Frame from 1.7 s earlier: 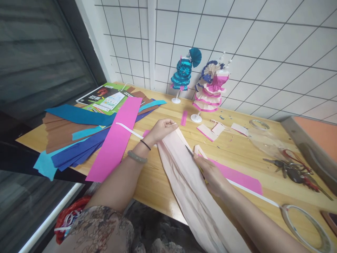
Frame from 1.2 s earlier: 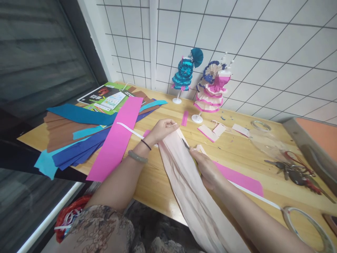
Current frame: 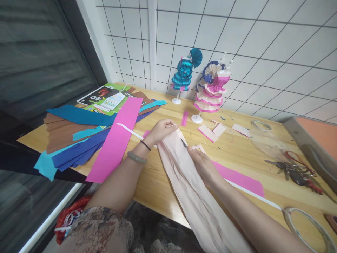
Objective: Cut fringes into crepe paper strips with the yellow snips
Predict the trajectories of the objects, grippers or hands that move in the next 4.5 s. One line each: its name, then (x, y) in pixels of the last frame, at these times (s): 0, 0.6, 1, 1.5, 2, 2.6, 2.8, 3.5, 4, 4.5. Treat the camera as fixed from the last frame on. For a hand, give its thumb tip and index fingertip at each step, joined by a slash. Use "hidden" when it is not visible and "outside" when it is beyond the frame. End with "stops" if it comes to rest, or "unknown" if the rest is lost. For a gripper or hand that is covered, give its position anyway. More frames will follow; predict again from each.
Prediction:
yellow snips: (186, 146) (186, 145) (186, 144) (185, 143) (185, 143) (184, 142) (184, 141) (182, 139) (181, 139) hidden
right hand: (189, 148)/(181, 152) (188, 147)/(179, 149) (189, 146)/(181, 153) (188, 146)/(182, 153) (187, 145)/(182, 152) (186, 143)/(182, 150) (185, 143)/(181, 150) (184, 141)/(179, 147) (184, 141)/(179, 147) unknown

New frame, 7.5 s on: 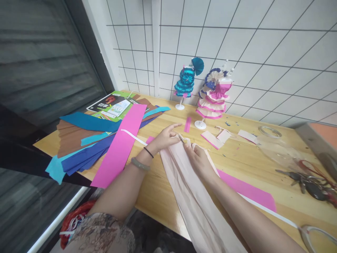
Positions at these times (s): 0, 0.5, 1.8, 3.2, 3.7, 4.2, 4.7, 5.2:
yellow snips: (183, 141) (183, 141) (191, 139) (256, 141) (246, 144) (256, 139) (240, 155) (239, 165)
wide pale peach crepe paper sheet: (193, 198) (193, 198) (194, 200) hidden (134, 117) (127, 117) stops
thin pale peach crepe paper strip: (210, 159) (211, 161) (197, 141) (250, 158) (243, 160) (255, 150) (246, 143) (249, 145)
white tape backing strip: (245, 198) (245, 198) (245, 198) (245, 198) (245, 198) (218, 183) (211, 180) (207, 177)
right hand: (186, 144)/(189, 154) (187, 144)/(186, 153) (196, 136)/(191, 143) (252, 149)/(251, 148) (243, 151)/(243, 150) (262, 141)/(260, 139) (243, 160)/(240, 156) (244, 163)/(239, 164)

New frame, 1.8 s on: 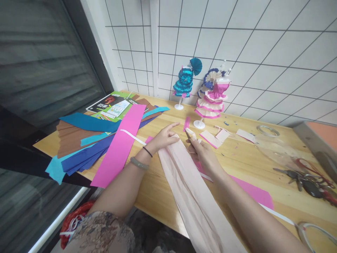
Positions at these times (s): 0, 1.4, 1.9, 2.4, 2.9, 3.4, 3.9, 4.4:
yellow snips: (190, 138) (254, 140) (244, 143) (254, 138) (238, 154) (237, 164) (244, 167) (244, 167)
wide pale peach crepe paper sheet: (193, 198) hidden (134, 117) (127, 117) stops
thin pale peach crepe paper strip: (196, 141) (248, 157) (241, 159) (253, 149) (244, 142) (247, 144) (240, 138) (268, 230)
white tape backing strip: (207, 177) (207, 177) (207, 177) (208, 177) (205, 177) (202, 174) (200, 173) (192, 170)
right hand: (194, 135)/(189, 142) (250, 148)/(249, 147) (241, 150)/(241, 149) (259, 139)/(258, 138) (241, 159)/(238, 155) (242, 162)/(238, 163) (252, 149)/(252, 152) (301, 252)/outside

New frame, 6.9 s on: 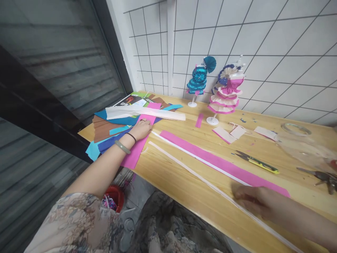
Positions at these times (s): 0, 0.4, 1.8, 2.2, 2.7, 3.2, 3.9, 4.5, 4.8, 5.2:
thin pale peach crepe paper strip: (213, 187) (213, 187) (213, 189) (214, 188) (216, 190) (215, 190) (163, 152) (194, 169) (166, 140) (165, 143)
white tape backing strip: (203, 160) (202, 160) (198, 154) (213, 158) (225, 171) (216, 159) stops
left hand: (151, 130)/(151, 131) (162, 136)/(159, 139) (181, 159)/(184, 151) (171, 153)/(173, 147) (169, 150)/(171, 149) (148, 142)/(152, 140) (152, 142)/(150, 143) (158, 138)/(159, 132) (160, 138)/(160, 136) (159, 137)/(159, 132)

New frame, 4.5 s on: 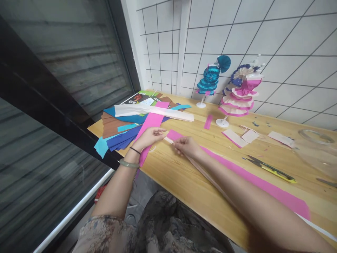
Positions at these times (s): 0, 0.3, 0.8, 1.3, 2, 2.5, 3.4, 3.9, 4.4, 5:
thin pale peach crepe paper strip: (203, 171) (173, 140) stops
right hand: (173, 144)/(174, 149) (179, 141)/(181, 148) (180, 146)/(177, 144) (182, 149)/(176, 147) (184, 147)/(179, 147) stops

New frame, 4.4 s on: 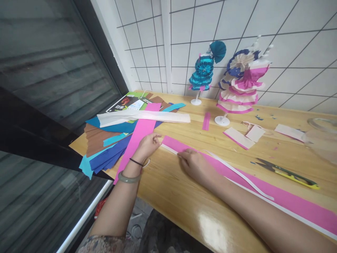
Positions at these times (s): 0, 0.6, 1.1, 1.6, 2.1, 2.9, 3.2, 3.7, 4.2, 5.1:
thin pale peach crepe paper strip: (170, 150) (170, 150) (170, 149) (172, 151) (184, 158) (238, 199) (213, 177) (255, 208) (269, 230) (255, 219)
white tape backing strip: (240, 174) (240, 174) (240, 174) (240, 174) (240, 174) (216, 159) (223, 166) (255, 187) (263, 192) (268, 180)
right hand: (182, 157)/(177, 159) (181, 156)/(178, 160) (183, 158)/(183, 164) (196, 166)/(187, 162) (192, 164)/(186, 159) (210, 165)/(204, 166) (219, 175)/(210, 170) (260, 196)/(248, 186) (289, 209)/(275, 195) (221, 173)/(214, 172)

